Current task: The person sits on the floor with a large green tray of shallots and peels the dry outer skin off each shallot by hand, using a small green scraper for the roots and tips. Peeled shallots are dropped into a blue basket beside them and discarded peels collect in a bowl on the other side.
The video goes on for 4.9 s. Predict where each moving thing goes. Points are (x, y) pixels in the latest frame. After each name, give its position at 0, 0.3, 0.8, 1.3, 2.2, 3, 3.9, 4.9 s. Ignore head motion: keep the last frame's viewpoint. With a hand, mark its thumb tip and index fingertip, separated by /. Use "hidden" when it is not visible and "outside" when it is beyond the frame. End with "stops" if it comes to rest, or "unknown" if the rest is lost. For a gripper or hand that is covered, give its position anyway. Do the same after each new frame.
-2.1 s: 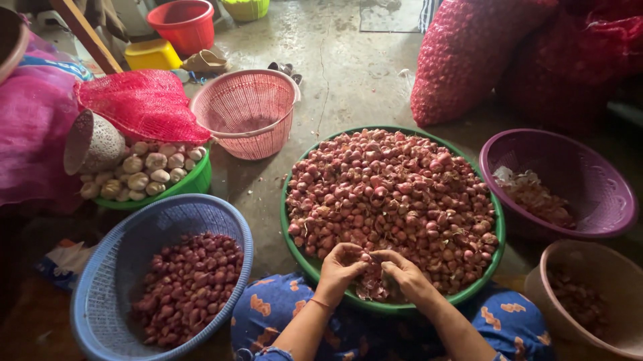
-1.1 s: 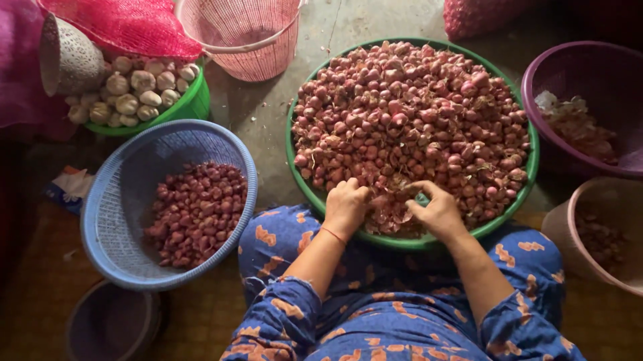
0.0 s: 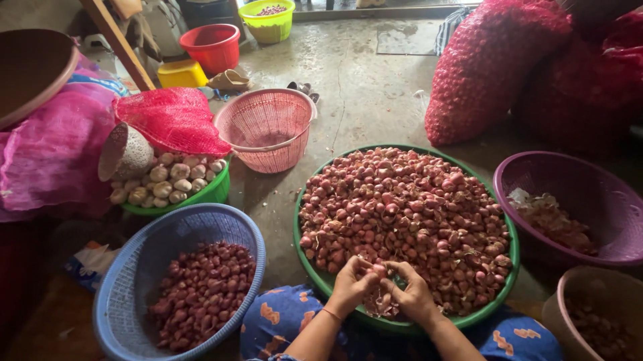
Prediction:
small green scraper: (398, 280) (395, 283) (396, 283) (405, 279) hidden (402, 281) (411, 277) (414, 279)
left hand: (378, 270)/(375, 265) (382, 277)/(376, 272) (382, 273)/(382, 268) (388, 287)/(387, 275) (378, 273)/(370, 269) (385, 279)/(384, 274) (389, 285)/(391, 287) (347, 252)/(377, 264)
right hand: (382, 282)/(384, 265) (382, 286)/(379, 268) (380, 286)/(382, 276) (389, 276)/(385, 275) (384, 279)/(377, 272) (389, 278)/(388, 276) (395, 275)/(395, 262) (398, 279)/(399, 258)

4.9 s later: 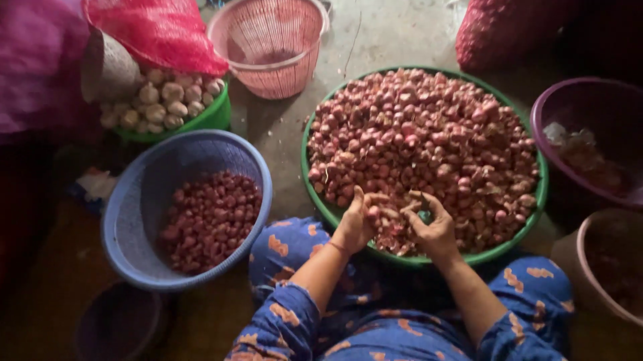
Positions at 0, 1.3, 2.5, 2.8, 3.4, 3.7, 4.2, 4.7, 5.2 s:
left hand: (357, 186)/(387, 198) (398, 237)/(393, 221) (389, 208)/(386, 198) (390, 207)/(391, 203) (394, 214)/(393, 211) (395, 217)/(394, 208) (387, 211)/(391, 209) (394, 217)/(393, 207) (376, 204)/(373, 203)
right hand: (408, 214)/(411, 194) (415, 221)/(412, 205) (425, 208)/(416, 193) (405, 217)/(400, 201) (402, 217)/(398, 209) (416, 209)/(409, 206) (405, 226)/(399, 211) (417, 219)/(409, 204) (410, 217)/(412, 207)

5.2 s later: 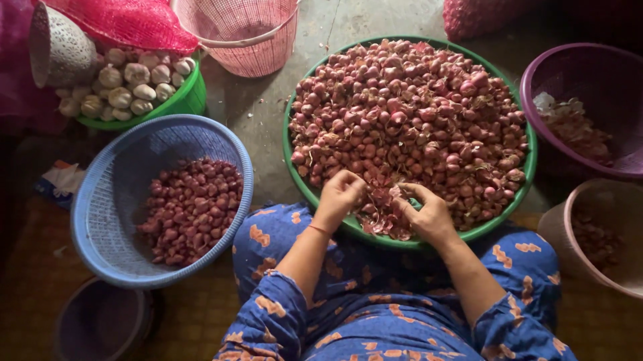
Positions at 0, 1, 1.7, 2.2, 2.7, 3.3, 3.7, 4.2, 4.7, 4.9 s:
small green scraper: (413, 203) hidden (406, 185) (417, 191) (404, 195) (401, 197) (407, 193) stops
left hand: (364, 184)/(361, 184) (380, 196)/(378, 191) (285, 168)/(264, 152) (395, 202)/(393, 202) (391, 194)/(386, 192) (382, 187)/(379, 191) (383, 192)/(379, 191) (380, 202)/(383, 197) (374, 191)/(376, 186) (385, 188)/(379, 184)
right hand: (398, 197)/(400, 186) (402, 192)/(394, 183) (392, 190)/(385, 181) (403, 192)/(400, 182) (388, 199)/(386, 197) (385, 198)/(385, 196) (390, 192)/(392, 191) (397, 193)/(397, 187) (392, 196)/(392, 189) (392, 196)/(391, 184)

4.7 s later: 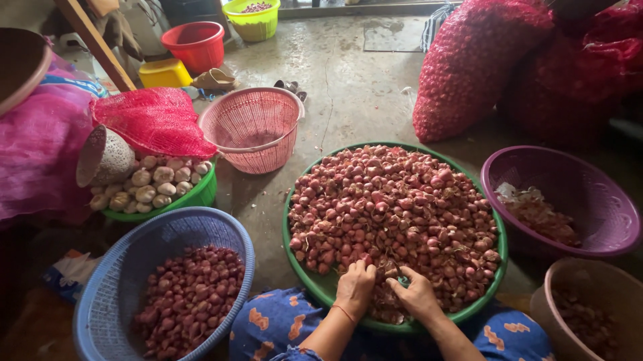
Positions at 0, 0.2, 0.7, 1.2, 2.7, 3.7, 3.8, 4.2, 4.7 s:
small reddish shallot: (368, 261) (373, 270) (385, 270) (384, 279) (386, 278) hidden hidden hidden hidden
small reddish shallot: hidden hidden hidden hidden hidden hidden hidden (368, 280) (388, 280)
left hand: (369, 275)/(371, 270) (379, 272)/(373, 268) (380, 274)/(382, 270) (379, 279)/(377, 273) (384, 282)/(381, 276) (350, 273)/(355, 265) (354, 277)/(357, 272) (373, 283)/(365, 280) (382, 283)/(380, 280)

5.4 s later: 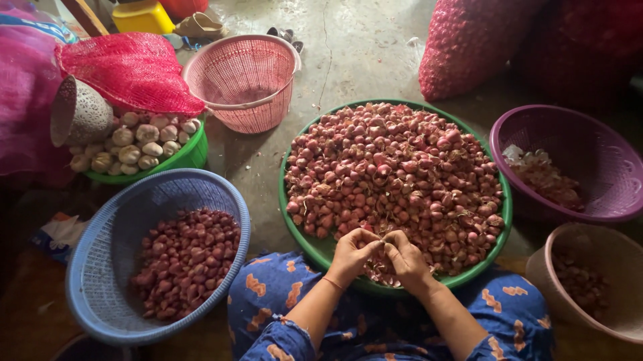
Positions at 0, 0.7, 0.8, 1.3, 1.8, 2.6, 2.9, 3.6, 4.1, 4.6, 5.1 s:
small green scraper: (405, 244) (408, 243) (409, 242) (399, 247) (404, 230) (387, 244) (397, 239) hidden hidden hidden (405, 241)
left hand: (379, 242)/(378, 240) (375, 241)/(378, 236) (376, 239)/(378, 234) (379, 238)/(382, 239) (288, 213)/(263, 190) (372, 230)/(367, 233) (377, 236)/(375, 233) (372, 236)/(370, 233) (377, 240)/(373, 236) (378, 243)/(375, 239) (378, 249)/(377, 241)
right hand: (388, 245)/(384, 242) (396, 237)/(391, 231) (395, 242)/(396, 221) (385, 247)/(387, 226) (390, 233)/(392, 216) (372, 243)/(371, 234) (383, 234)/(381, 230) (397, 231)/(395, 215) (385, 246)/(379, 236) (395, 236)/(388, 231) (391, 241)/(393, 229)

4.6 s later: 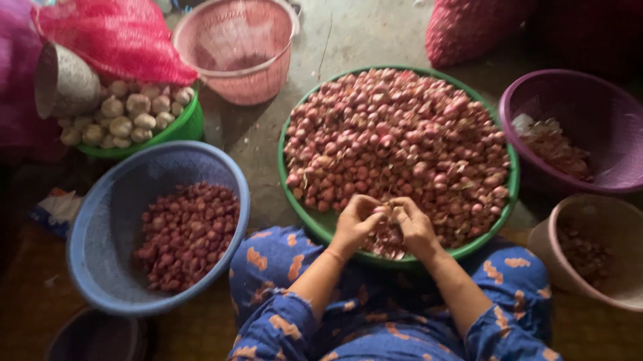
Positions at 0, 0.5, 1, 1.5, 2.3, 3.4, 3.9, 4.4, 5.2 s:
left hand: (380, 216)/(377, 212) (380, 222)/(379, 214) (384, 212)/(382, 211) (377, 207)/(375, 205) (382, 216)/(378, 212) (385, 217)/(382, 218) (353, 203)/(348, 210) (340, 207)/(344, 206) (377, 217)/(377, 215)
right hand: (397, 210)/(390, 204) (393, 214)/(395, 202) (391, 211)/(390, 206) (397, 216)/(389, 198) (391, 213)/(383, 208) (385, 217)/(386, 197) (394, 210)/(390, 200) (402, 209)/(400, 199) (382, 219)/(383, 213)

